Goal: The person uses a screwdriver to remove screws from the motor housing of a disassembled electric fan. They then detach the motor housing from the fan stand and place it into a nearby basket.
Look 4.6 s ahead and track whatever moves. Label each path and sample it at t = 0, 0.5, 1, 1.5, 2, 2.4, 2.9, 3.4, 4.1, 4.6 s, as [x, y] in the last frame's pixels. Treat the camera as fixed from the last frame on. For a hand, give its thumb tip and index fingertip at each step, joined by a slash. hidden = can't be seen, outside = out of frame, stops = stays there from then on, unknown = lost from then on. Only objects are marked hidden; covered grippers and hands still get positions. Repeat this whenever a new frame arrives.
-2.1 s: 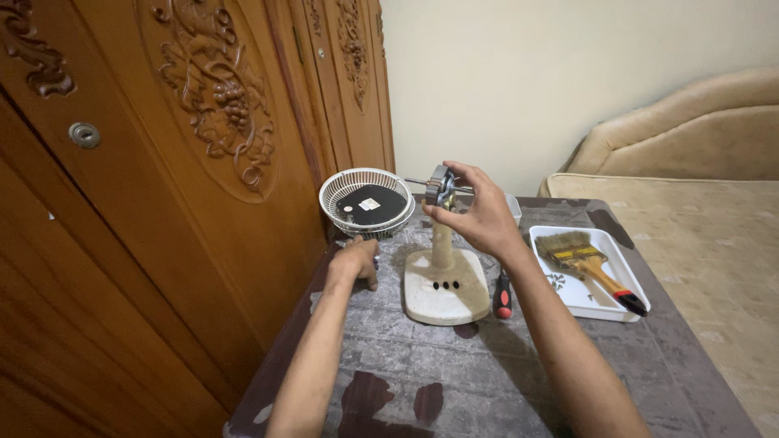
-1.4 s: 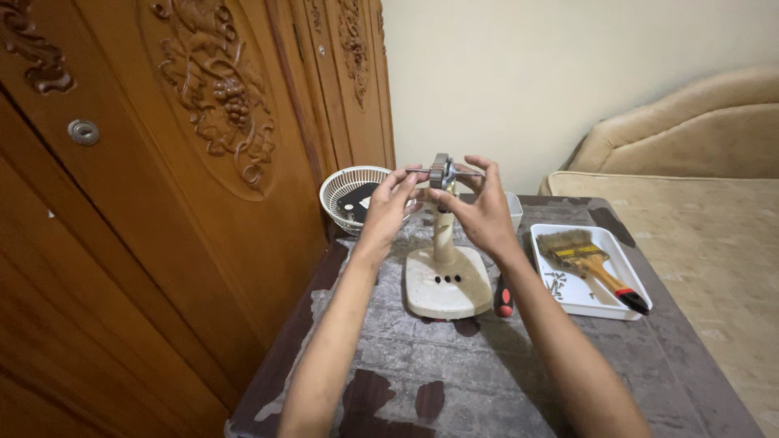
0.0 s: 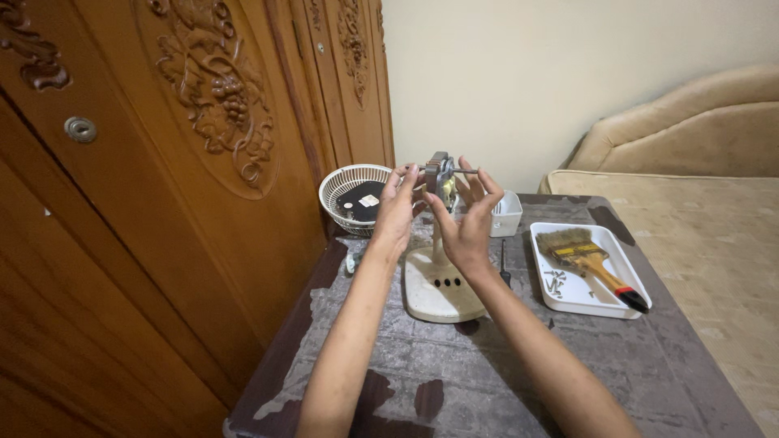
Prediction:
metal rotor with shaft: [437, 170] [436, 167] [435, 167] [430, 167] [429, 168] [427, 169] [424, 171] [419, 172] [400, 171] [386, 178]
left hand: [413, 168]/[420, 171] [412, 169]/[420, 169] [427, 173]/[433, 165] [428, 173]/[429, 159] [425, 171]/[431, 161] [422, 170]/[429, 168] [419, 167]/[427, 170] [410, 163]/[423, 174] [389, 160]/[404, 171] [376, 163]/[391, 164]
right hand: [430, 198]/[475, 171] [439, 192]/[478, 167] [440, 191]/[479, 164] [444, 191]/[472, 165] [443, 191]/[469, 163] [444, 191]/[467, 162] [430, 197]/[464, 163] [431, 195]/[475, 156] [430, 195]/[471, 155] [430, 194]/[468, 157]

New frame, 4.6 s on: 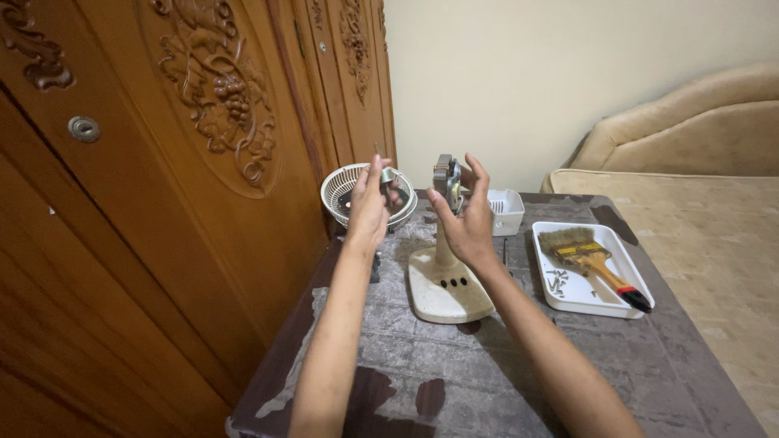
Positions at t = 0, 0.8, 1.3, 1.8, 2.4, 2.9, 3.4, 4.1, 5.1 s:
metal rotor with shaft: [387, 178] [394, 212] hidden hidden hidden hidden hidden hidden [358, 264]
left hand: [376, 162]/[392, 163] [401, 211]/[394, 210] [390, 244]/[387, 236] [396, 250]/[388, 243] [414, 225]/[403, 205] [451, 224]/[421, 142] [443, 202]/[432, 167] [431, 197]/[417, 171] [446, 212]/[426, 173]
right hand: [431, 194]/[469, 156] [423, 199]/[458, 160] [421, 199]/[458, 159] [421, 199]/[459, 159] [423, 200]/[460, 152] [425, 190]/[460, 148] [475, 172]/[471, 164] [452, 200]/[450, 199] [443, 216]/[440, 204]

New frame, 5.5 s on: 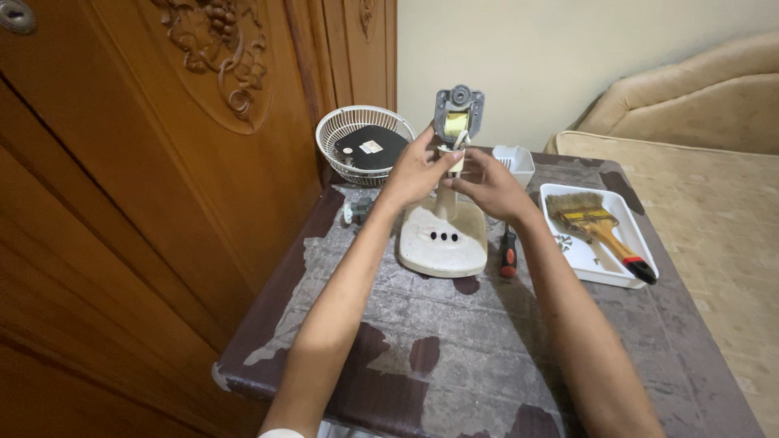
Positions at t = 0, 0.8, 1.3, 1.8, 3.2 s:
red and black screwdriver: [508, 248] [508, 248] [508, 248] [527, 259] [562, 182]
left hand: [458, 157]/[452, 122] [455, 151]/[442, 131] [450, 148]/[437, 131] [440, 145]/[437, 130] [437, 139]/[440, 105]
right hand: [447, 182]/[449, 157] [443, 175]/[466, 162] [501, 199]/[517, 200] [501, 249]/[519, 248] [513, 186]/[520, 174]

